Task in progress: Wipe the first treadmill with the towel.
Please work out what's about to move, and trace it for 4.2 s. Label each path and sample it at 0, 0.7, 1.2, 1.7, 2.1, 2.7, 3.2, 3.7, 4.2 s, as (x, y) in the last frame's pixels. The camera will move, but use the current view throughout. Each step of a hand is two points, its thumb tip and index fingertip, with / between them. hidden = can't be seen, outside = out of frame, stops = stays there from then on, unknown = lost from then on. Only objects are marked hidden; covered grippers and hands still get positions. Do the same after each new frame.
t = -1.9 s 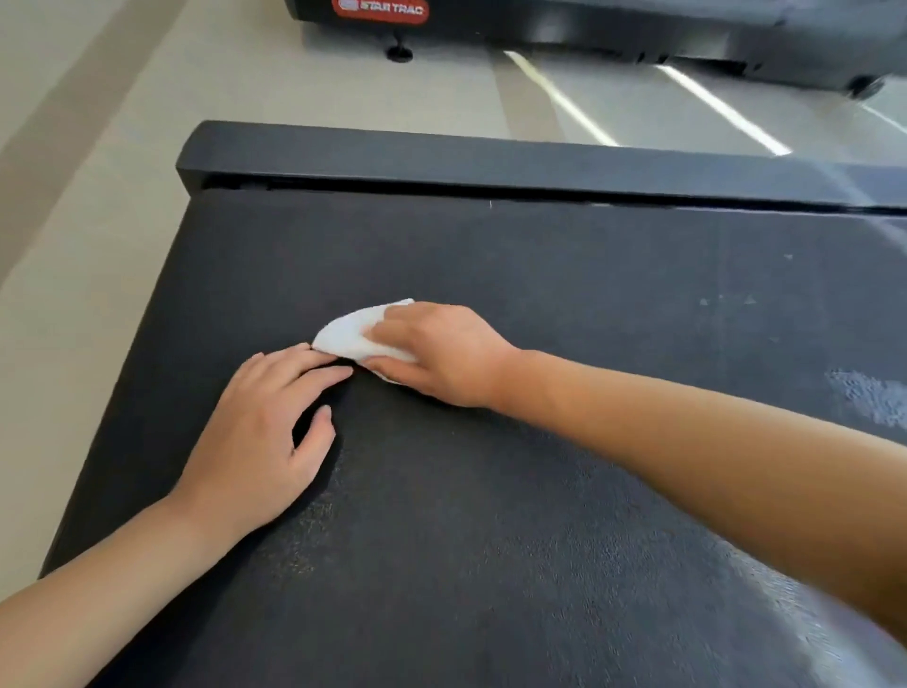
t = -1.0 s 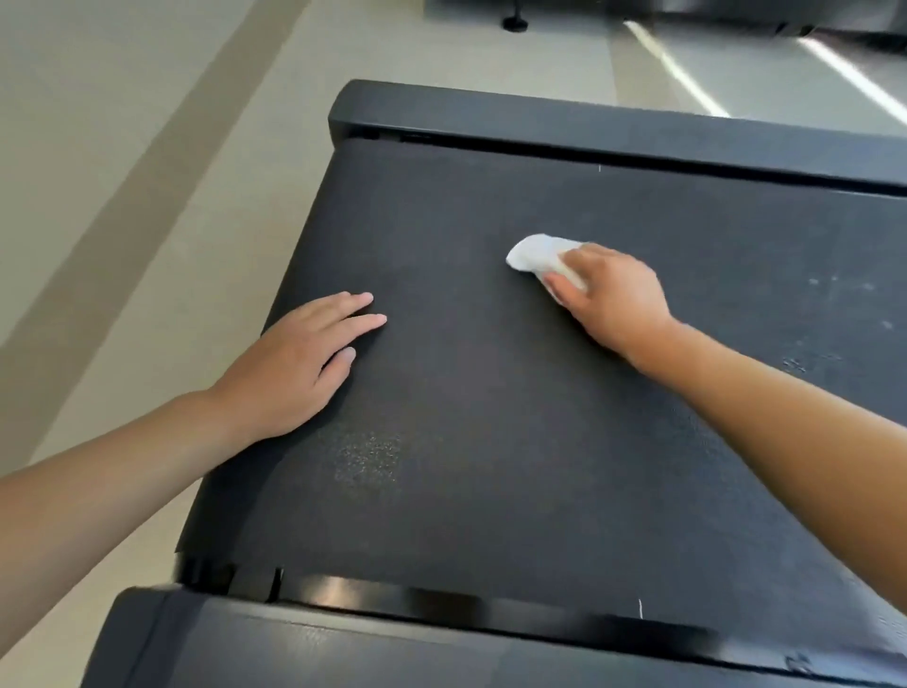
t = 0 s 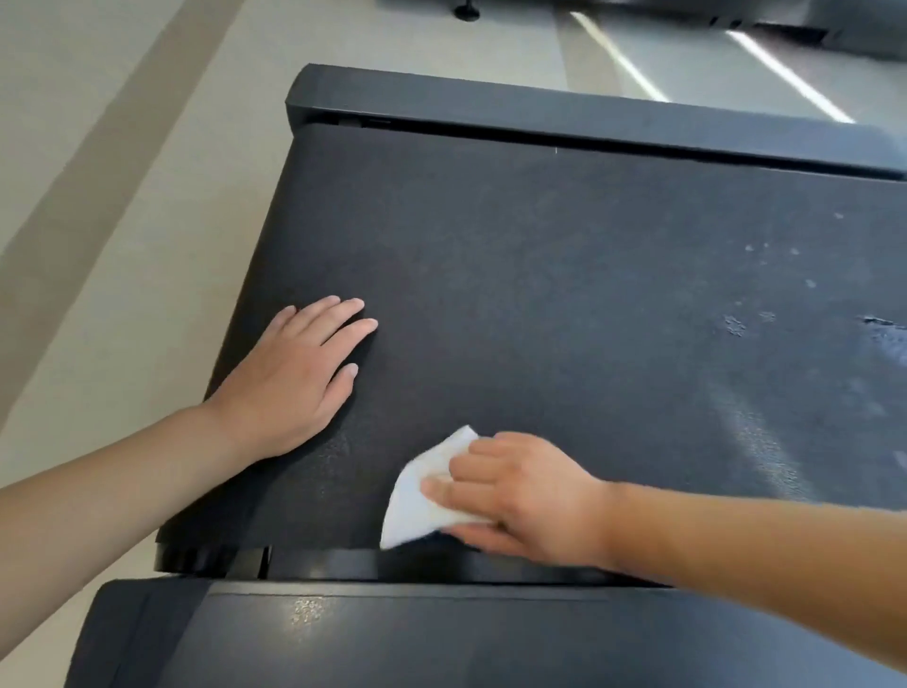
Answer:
white towel: (431, 491) (594, 428) (595, 338) (703, 195) (588, 249) (506, 181) (457, 403) (769, 329) (553, 393)
left hand: (350, 366)/(365, 328) (576, 311)/(579, 283) (562, 306)/(570, 282) (475, 266)/(475, 241) (456, 242)/(459, 214) (445, 241)/(453, 218) (440, 245)/(447, 222) (488, 302)/(506, 279) (491, 334)/(506, 315)
right hand: (446, 505)/(435, 476) (617, 450)/(599, 425) (591, 353)/(585, 337) (704, 205)/(704, 223) (589, 267)/(579, 260) (511, 192)/(514, 198) (472, 426)/(468, 402) (759, 337)/(774, 375) (555, 417)/(549, 390)

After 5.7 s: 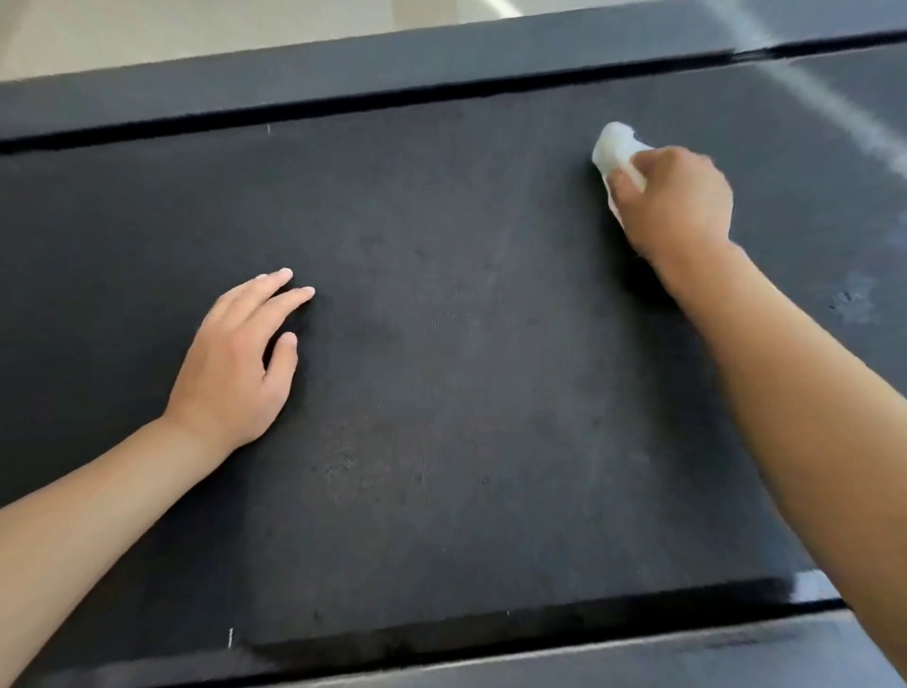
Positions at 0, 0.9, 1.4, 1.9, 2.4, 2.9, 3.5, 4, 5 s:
white towel: (619, 159) (474, 292) (638, 135) (503, 243) (292, 173) (366, 247) (344, 323) (442, 170) (121, 659)
left hand: (285, 335)/(305, 295) (390, 300)/(418, 275) (329, 309)/(342, 264) (301, 291)/(309, 253) (302, 290)/(308, 254) (282, 292)/(308, 266) (206, 348)/(238, 309) (196, 351)/(225, 309) (196, 349)/(222, 310)
right hand: (634, 165)/(651, 185) (470, 314)/(489, 308) (648, 141)/(665, 171) (498, 259)/(505, 262) (295, 185)/(309, 181) (365, 267)/(381, 258) (336, 341)/(347, 326) (454, 172)/(481, 198) outside/(136, 643)

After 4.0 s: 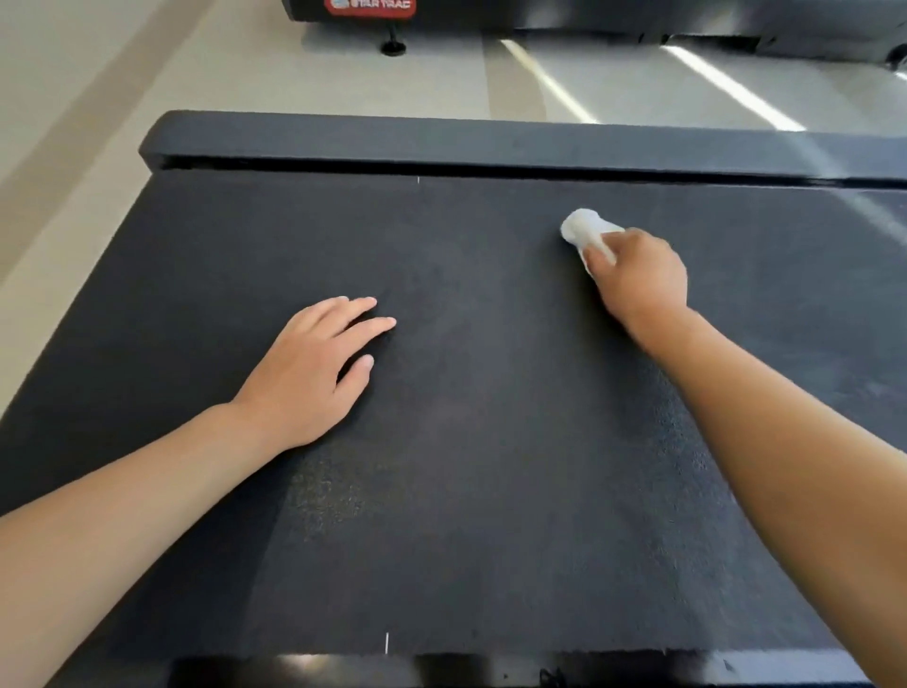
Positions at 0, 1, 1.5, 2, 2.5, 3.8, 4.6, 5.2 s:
white towel: (590, 234) (286, 647) (708, 623) (722, 362) (729, 377) (503, 424) (595, 242) (352, 180)
left hand: (365, 356)/(384, 324) (362, 355)/(381, 325) (564, 446)/(591, 416) (579, 415)/(591, 381) (614, 396)/(615, 350) (386, 348)/(387, 313) (355, 333)/(362, 300) (334, 299)/(333, 268)
right hand: (602, 237)/(619, 261) (298, 682)/(294, 634) (754, 638)/(691, 595) (730, 359)/(749, 386) (741, 401)/(730, 381) (518, 443)/(501, 412) (592, 254)/(601, 250) (371, 192)/(380, 196)

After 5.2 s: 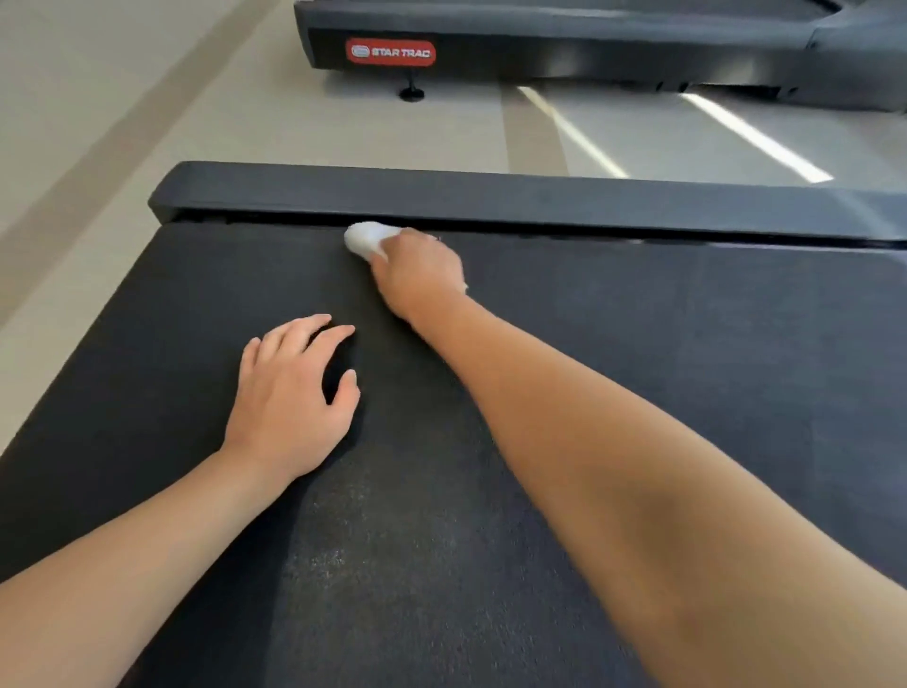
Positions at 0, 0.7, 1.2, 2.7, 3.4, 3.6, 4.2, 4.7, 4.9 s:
white towel: (371, 240) (464, 231) (413, 250) (555, 399) (522, 320) (567, 355) (596, 683) (790, 439) (588, 677)
left hand: (348, 376)/(347, 337) (342, 377)/(345, 338) (341, 372)/(344, 335) (474, 415)/(478, 375) (494, 392)/(500, 355) (488, 398)/(490, 369) (504, 439)/(506, 396) (593, 542)/(592, 481) (567, 498)/(568, 450)
right hand: (392, 253)/(401, 255) (466, 240)/(481, 257) (418, 259)/(432, 262) (565, 419)/(559, 405) (530, 337)/(533, 336) (580, 371)/(580, 363) outside/(594, 672) (803, 461)/(794, 456) outside/(593, 662)

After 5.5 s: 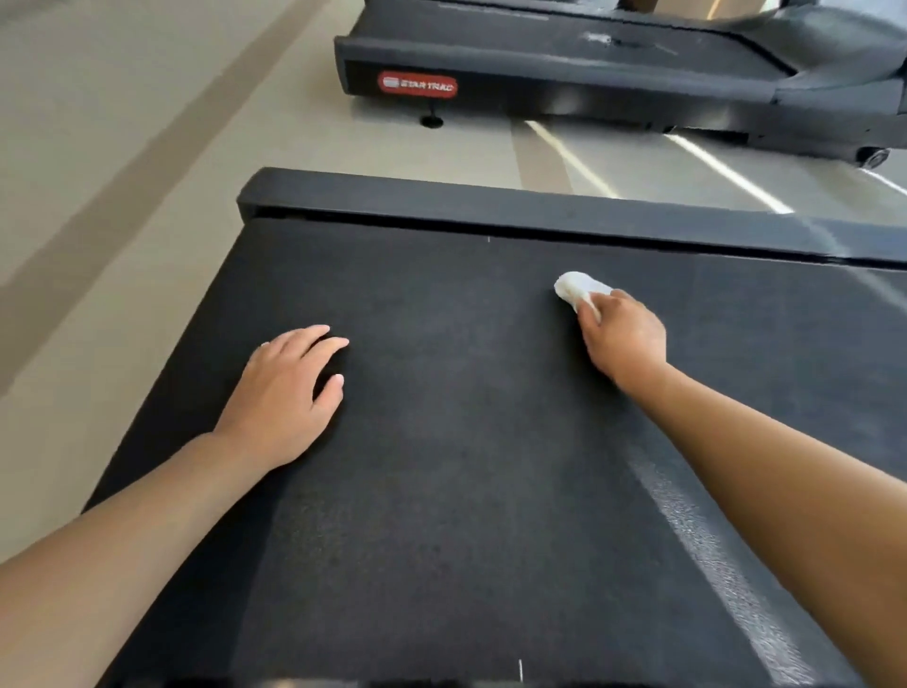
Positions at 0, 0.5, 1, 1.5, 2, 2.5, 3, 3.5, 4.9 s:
white towel: (581, 292) (269, 442) (507, 284) (752, 487) (857, 358) (836, 292) (890, 477) (802, 491) (879, 670)
left hand: (336, 376)/(339, 344) (225, 327)/(236, 306) (340, 333)/(341, 304) (641, 408)/(638, 373) (767, 403)/(756, 379) (765, 407)/(731, 381) (772, 403)/(767, 374) (762, 395)/(761, 374) (766, 401)/(749, 375)
right hand: (589, 299)/(595, 318) (284, 468)/(279, 439) (511, 295)/(521, 310) (780, 511)/(744, 478) (864, 370)/(860, 377) (855, 298)/(844, 306) outside/(882, 471) (833, 523)/(795, 486) outside

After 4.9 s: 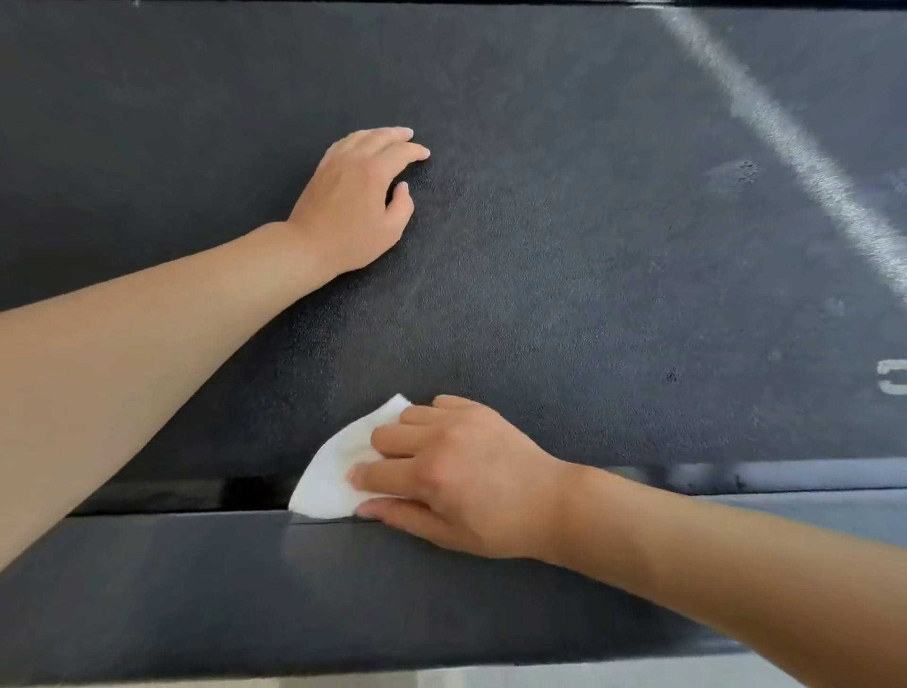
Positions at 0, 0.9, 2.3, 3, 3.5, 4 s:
white towel: (347, 461) (461, 401) (471, 53) (391, 10) (408, 99) (523, 117)
left hand: (398, 193)/(415, 164) (420, 213)/(439, 184) (392, 163)/(374, 139) (389, 159)/(377, 135) (394, 159)/(380, 136) (388, 166)/(383, 141)
right hand: (362, 495)/(364, 480) (483, 416)/(482, 402) (483, 62)/(504, 78) (404, 22)/(425, 35) (408, 120)/(430, 131) (522, 134)/(549, 158)

